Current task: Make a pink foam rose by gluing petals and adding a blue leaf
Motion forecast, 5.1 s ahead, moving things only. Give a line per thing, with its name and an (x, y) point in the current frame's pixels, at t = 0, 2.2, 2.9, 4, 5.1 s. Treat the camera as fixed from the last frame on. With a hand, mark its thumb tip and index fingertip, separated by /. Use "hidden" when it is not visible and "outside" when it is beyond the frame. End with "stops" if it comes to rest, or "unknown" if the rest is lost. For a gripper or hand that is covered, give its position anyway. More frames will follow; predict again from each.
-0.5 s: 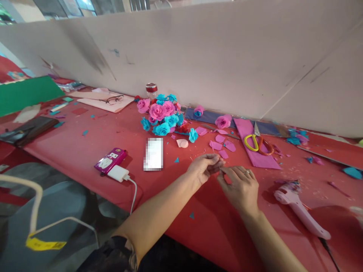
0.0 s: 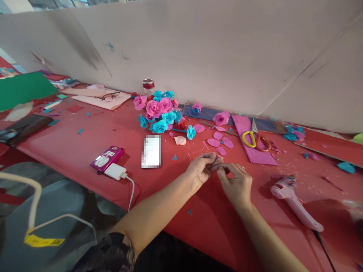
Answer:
right hand: (222, 168)/(220, 171) (220, 170)/(219, 174) (220, 169)/(219, 174) (221, 166)/(217, 168) (181, 167)/(165, 154)

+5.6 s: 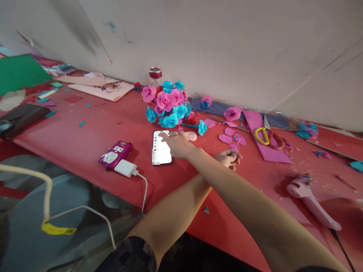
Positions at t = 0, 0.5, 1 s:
right hand: (174, 146)/(161, 136) (175, 155)/(160, 146) (234, 159)/(227, 152)

